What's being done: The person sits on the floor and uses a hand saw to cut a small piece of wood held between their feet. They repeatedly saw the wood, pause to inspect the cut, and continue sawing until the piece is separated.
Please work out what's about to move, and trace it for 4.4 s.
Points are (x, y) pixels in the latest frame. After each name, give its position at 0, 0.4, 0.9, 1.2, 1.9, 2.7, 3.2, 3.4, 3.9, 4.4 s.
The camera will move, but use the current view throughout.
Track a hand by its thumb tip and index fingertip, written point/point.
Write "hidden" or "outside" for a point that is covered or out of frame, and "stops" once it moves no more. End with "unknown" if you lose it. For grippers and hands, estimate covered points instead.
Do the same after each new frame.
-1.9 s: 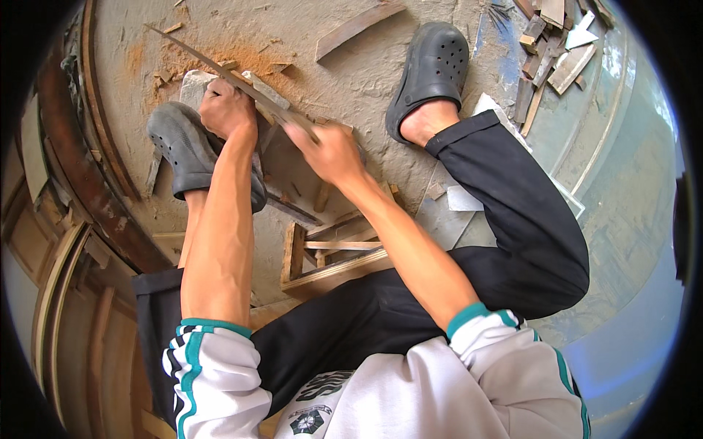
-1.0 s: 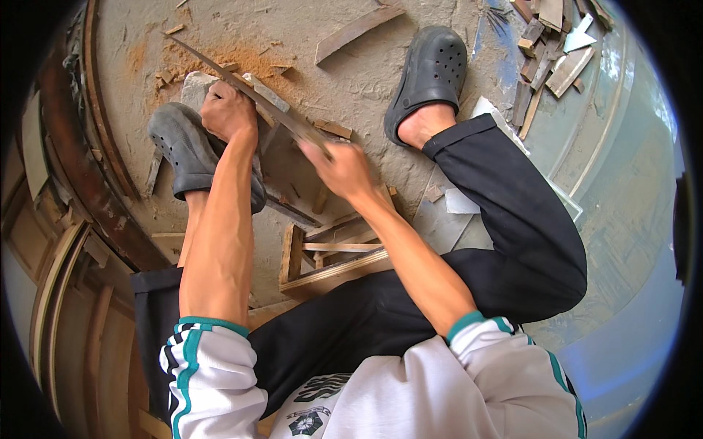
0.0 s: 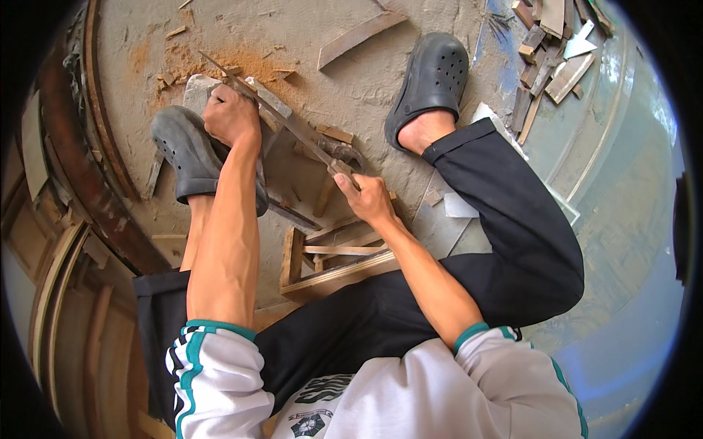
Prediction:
hand saw with wooden handle: (291, 126) (271, 104) (257, 95) (255, 96) (267, 103) (286, 116) (225, 78) (292, 116) (234, 80) (266, 103)
right hand: (327, 165)/(328, 163) (308, 145)/(333, 162) (295, 143)/(326, 162) (297, 141)/(311, 155) (311, 147)/(318, 159) (326, 155)/(332, 162) (282, 121)/(308, 140) (332, 156)/(339, 168) (280, 118)/(299, 128) (315, 148)/(325, 158)

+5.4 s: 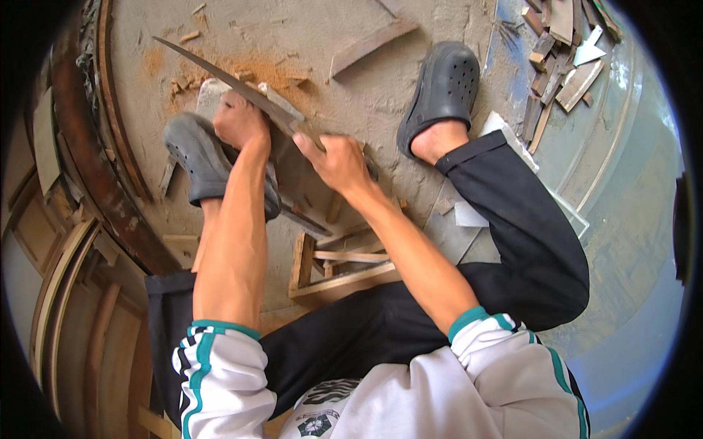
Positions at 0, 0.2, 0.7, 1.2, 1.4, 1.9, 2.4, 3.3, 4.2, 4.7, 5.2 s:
hand saw with wooden handle: (255, 98) (306, 130) (413, 141) (408, 157) (445, 154) (449, 192) (418, 176) (323, 75) (326, 84) stops
short mitred wood strip: (279, 145) (282, 143) (279, 134) (267, 136) (287, 224) (301, 404) outside (264, 248) (228, 245) (263, 391) (368, 420)
L-shaped wooden frame piece: (371, 43) (371, 43) (371, 43) (371, 43) (371, 43) (371, 43) (371, 43) (371, 43) outside outside outside
left hand: (230, 87)/(239, 102) (227, 89)/(239, 101) (257, 77)/(249, 83) (270, 69)/(248, 79) (320, 169)/(269, 128) outside/(276, 432) outside (222, 197)/(213, 182) (175, 204)/(192, 178) (165, 419)/(215, 402) outside/(116, 375)
right hand: (304, 143)/(333, 163) (353, 180)/(373, 200) (435, 228)/(433, 247) (429, 278)/(426, 279) (443, 310)/(444, 304) (435, 370)/(428, 350) (424, 360)/(417, 338) (330, 152)/(346, 141) (337, 36)/(368, 23) (303, 380)/(310, 306) (351, 425)/(344, 395)

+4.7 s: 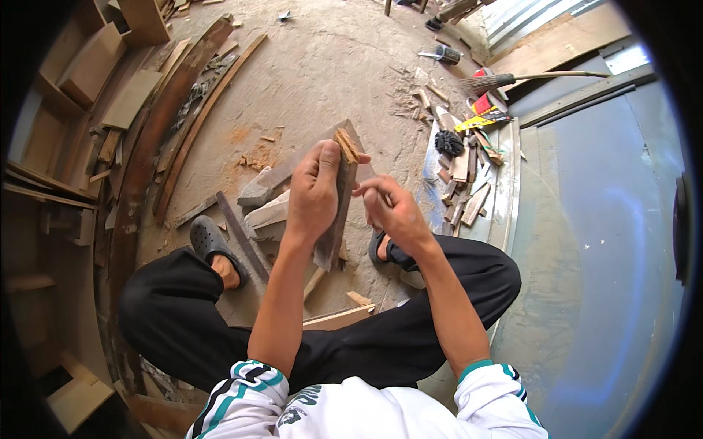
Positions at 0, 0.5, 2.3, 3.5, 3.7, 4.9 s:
short mitred wood strip: (338, 201) (391, 224) (348, 211) stops
L-shaped wooden frame piece: (330, 143) (352, 159) (385, 149) (374, 151) (372, 150) (368, 152)
left hand: (332, 144)/(355, 153) (350, 153)/(317, 130) (316, 170)/(354, 171) (305, 170)/(353, 176) stops
right hand: (360, 200)/(359, 191) (381, 241)/(374, 223) (362, 225)/(370, 188) (355, 225)/(366, 191) stops

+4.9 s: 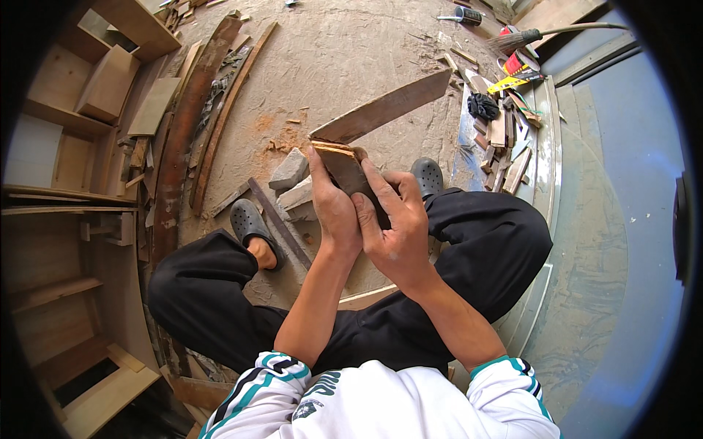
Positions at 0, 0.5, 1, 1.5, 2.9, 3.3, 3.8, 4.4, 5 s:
short mitred wood strip: (351, 184) (351, 185) (366, 183) (428, 198) (369, 199) (307, 214) (312, 192) (314, 192) (298, 192)
L-shaped wooden frame piece: (360, 121) (359, 119) (372, 133) (343, 164) (376, 146) stops
left hand: (306, 153)/(353, 149) (307, 153)/(354, 149) (321, 147)/(360, 150) (337, 163)/(332, 170) (354, 154)/(364, 156) (293, 164)/(302, 174) (328, 188)/(307, 186) (327, 200)/(311, 173) (329, 212)/(323, 194)
right hand: (358, 202)/(368, 165) (359, 201)/(368, 165) (370, 197)/(384, 171) (429, 195)/(445, 163) (361, 199)/(376, 171) (356, 201)/(365, 186) (364, 238)/(367, 221) (364, 236)/(365, 223) (350, 235)/(361, 223)

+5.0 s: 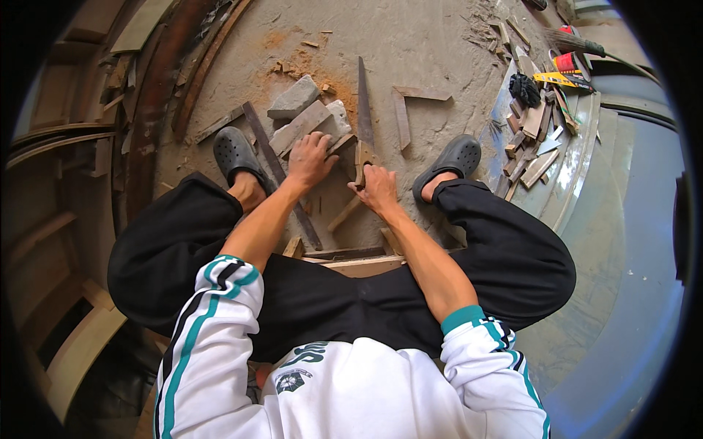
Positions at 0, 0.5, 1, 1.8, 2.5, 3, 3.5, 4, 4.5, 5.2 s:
hand saw with wooden handle: (365, 126) (369, 123) (396, 117) (384, 152) (355, 121) (380, 122) (362, 128) (344, 111) (344, 124) (344, 119)
short mitred wood strip: (300, 127) (302, 126) (306, 112) (317, 110) (326, 106) (327, 110) (329, 111) (327, 114) (330, 119) (332, 124)
left hand: (332, 156)/(329, 134) (333, 137)/(326, 131) (318, 110)/(302, 103) (330, 113)/(314, 108) (324, 96)/(317, 104) (338, 117)/(320, 104) (336, 102)/(321, 103) (325, 95)/(316, 112) stops
right hand: (351, 185)/(366, 175) (362, 163)/(368, 156) (407, 137)/(407, 148) (397, 183)/(394, 192) (371, 167)/(363, 175) (378, 162)/(372, 173) (372, 164)/(367, 176) (364, 156)/(364, 174) (363, 168)/(371, 194) (361, 158)/(367, 182)

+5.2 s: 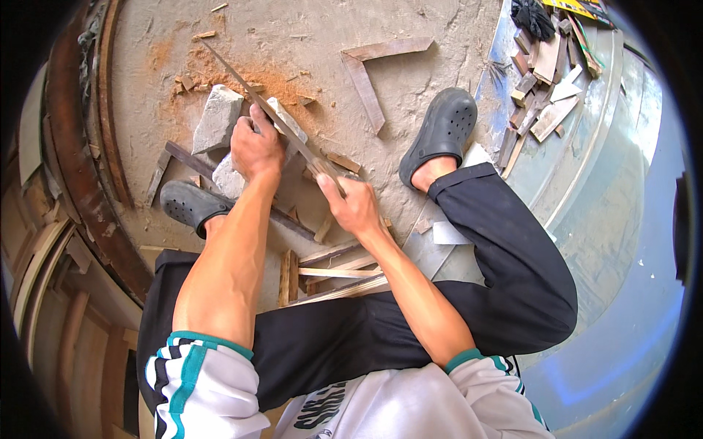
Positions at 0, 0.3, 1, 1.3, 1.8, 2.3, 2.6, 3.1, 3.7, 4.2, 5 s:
hand saw with wooden handle: (286, 130) (282, 133) (316, 95) (308, 84) (315, 101) (321, 100) (319, 89) (331, 89) (369, 89) (338, 99) (338, 96)
short mitred wood strip: (275, 134) (273, 137) (278, 136) (277, 132) (282, 138) (276, 142) (276, 140) (290, 134) (316, 128) (285, 139) (290, 119)
left hand: (257, 106)/(255, 128) (256, 105)/(253, 129) (260, 101)/(252, 119) (259, 93)/(254, 111) (258, 92)/(260, 107) (268, 163)/(252, 148) (263, 139)/(261, 128) (271, 128)/(272, 119) (276, 158)/(289, 124) (261, 120)/(239, 101) (262, 104)/(237, 102)
right hand: (324, 181)/(340, 200) (324, 191)/(343, 211) (289, 158)/(304, 149) (281, 148)/(296, 147) (288, 167)/(300, 164) (295, 165)/(305, 163) (297, 161)/(306, 159) (304, 162)/(313, 163) (329, 155)/(337, 158) (303, 166)/(311, 163) (303, 151)/(319, 152)

